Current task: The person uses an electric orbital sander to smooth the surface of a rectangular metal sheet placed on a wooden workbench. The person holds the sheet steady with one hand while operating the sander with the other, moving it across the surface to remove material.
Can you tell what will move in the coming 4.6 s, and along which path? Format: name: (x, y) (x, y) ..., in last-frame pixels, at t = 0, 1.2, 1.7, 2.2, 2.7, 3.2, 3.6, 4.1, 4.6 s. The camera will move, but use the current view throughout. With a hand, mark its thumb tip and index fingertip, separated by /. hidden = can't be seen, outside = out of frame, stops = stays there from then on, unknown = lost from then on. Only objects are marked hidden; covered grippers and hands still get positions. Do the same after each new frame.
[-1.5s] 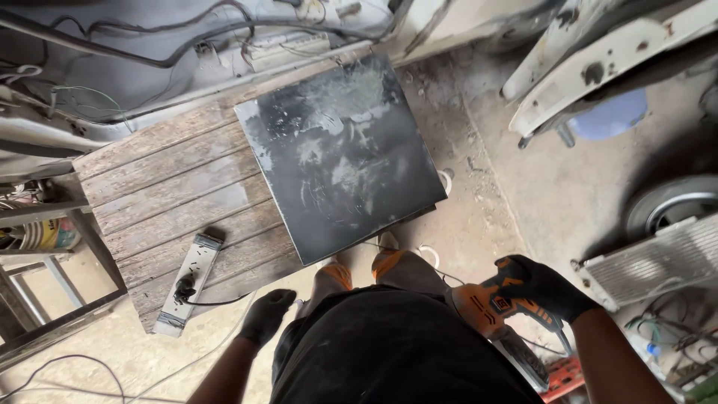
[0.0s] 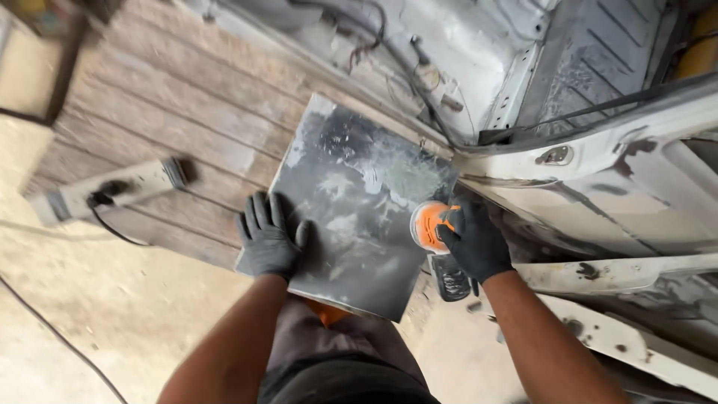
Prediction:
orange and black orbital sander: (440, 229) (427, 219) (453, 178) (440, 213) (447, 209) (439, 201) (418, 217) (414, 201) (437, 200)
left hand: (306, 223)/(270, 192) (307, 226)/(273, 192) (308, 221)/(273, 189) (309, 222)/(273, 190) (309, 220)/(272, 189) (308, 220)/(271, 187) (314, 231)/(304, 195) (313, 234)/(294, 195) (305, 229)/(281, 187)
right hand: (440, 225)/(457, 202) (426, 234)/(438, 203) (455, 183)/(473, 170) (439, 211)/(459, 200) (444, 219)/(465, 200) (438, 213)/(457, 203) (420, 228)/(429, 217) (408, 201)/(434, 212) (451, 203)/(456, 198)

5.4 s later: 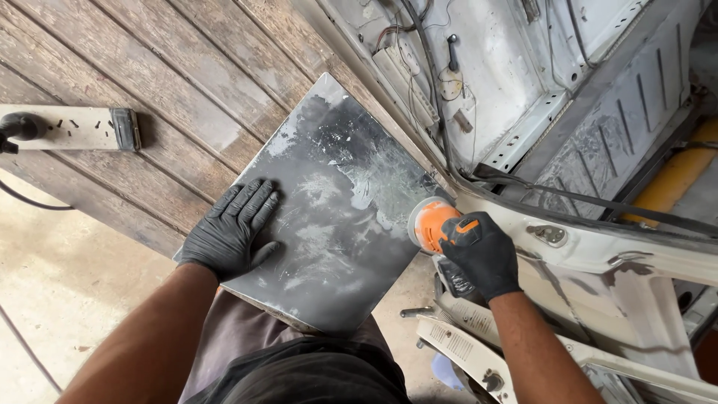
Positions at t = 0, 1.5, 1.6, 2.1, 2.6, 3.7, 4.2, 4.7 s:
orange and black orbital sander: (442, 228) (406, 244) (401, 239) (416, 234) (416, 227) (409, 222) (406, 219) (399, 235)
left hand: (279, 244)/(281, 193) (259, 250)/(258, 197) (251, 246)/(249, 193) (240, 244)/(237, 188) (224, 239)/(219, 182) (239, 245)/(240, 199) (293, 272)/(294, 221) (257, 262)/(252, 207)
right hand: (439, 244)/(462, 226) (401, 253)/(422, 241) (396, 257)/(418, 241) (405, 250)/(434, 229) (406, 239)/(435, 221) (404, 236)/(430, 212) (401, 233)/(424, 208) (398, 247)/(416, 231)

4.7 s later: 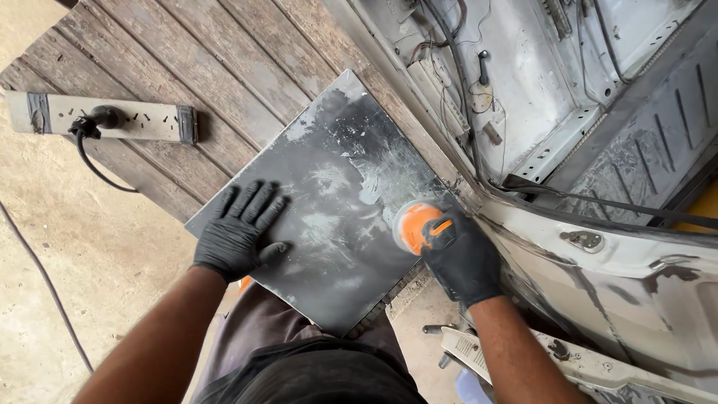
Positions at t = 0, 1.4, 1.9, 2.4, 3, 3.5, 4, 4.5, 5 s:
orange and black orbital sander: (425, 229) (443, 209) (430, 224) (416, 223) (437, 196) (446, 195) (450, 208) (439, 191) (442, 195)
left hand: (289, 249)/(288, 197) (290, 221)/(285, 167) stops
right hand: (425, 241)/(443, 226) (437, 221)/(464, 207) (421, 236)/(444, 217) (409, 238)/(439, 208) (429, 207)/(457, 188) (437, 206)/(471, 184) (439, 223)/(473, 200) (430, 203)/(459, 180) (435, 208)/(460, 187)

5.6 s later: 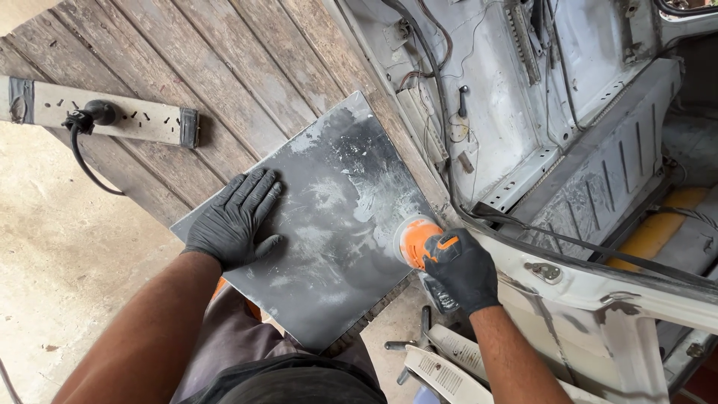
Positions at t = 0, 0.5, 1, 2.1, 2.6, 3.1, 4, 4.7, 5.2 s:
orange and black orbital sander: (427, 245) (413, 252) (430, 231) (420, 248) (403, 254) (411, 245) (427, 234) (421, 241) (412, 242)
right hand: (420, 260)/(443, 242) (405, 269)/(430, 249) (422, 244)/(446, 228) (414, 262)/(439, 243) (397, 271)/(425, 250) (404, 260)/(433, 238) (420, 248)/(446, 231) (417, 256)/(438, 240) (404, 257)/(431, 234)

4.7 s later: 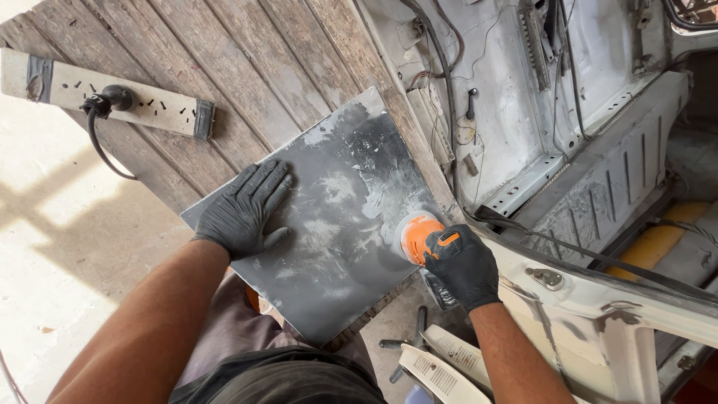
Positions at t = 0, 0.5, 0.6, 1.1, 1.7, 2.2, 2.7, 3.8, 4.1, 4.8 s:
orange and black orbital sander: (427, 240) (418, 241) (415, 241) (410, 240) (409, 238) (409, 239) (414, 238) (423, 227) (426, 226) (432, 229)
right hand: (422, 255)/(445, 240) (410, 256)/(437, 234) (407, 257)/(436, 232) (403, 256)/(432, 231) (403, 254)/(431, 229) (403, 254)/(430, 230) (409, 251)/(435, 227) (417, 242)/(441, 223) (421, 242)/(444, 222) (426, 245)/(450, 226)

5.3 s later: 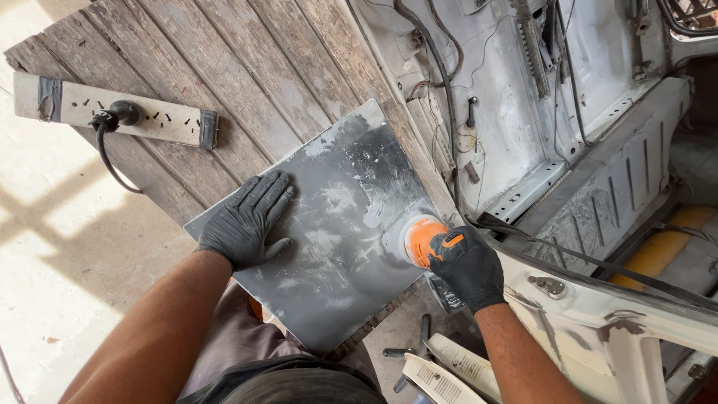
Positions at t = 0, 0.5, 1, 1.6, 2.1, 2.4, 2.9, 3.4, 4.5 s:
orange and black orbital sander: (433, 242) (425, 252) (395, 272) (433, 220) (425, 203) (420, 192) (420, 193) (428, 223) (416, 183)
right hand: (425, 259)/(451, 239) (420, 268)/(443, 249) (402, 278)/(422, 266) (426, 235)/(447, 216) (422, 215)/(443, 195) (417, 204)/(438, 183) (417, 205)/(438, 184) (425, 239)/(446, 220) (415, 194)/(435, 174)

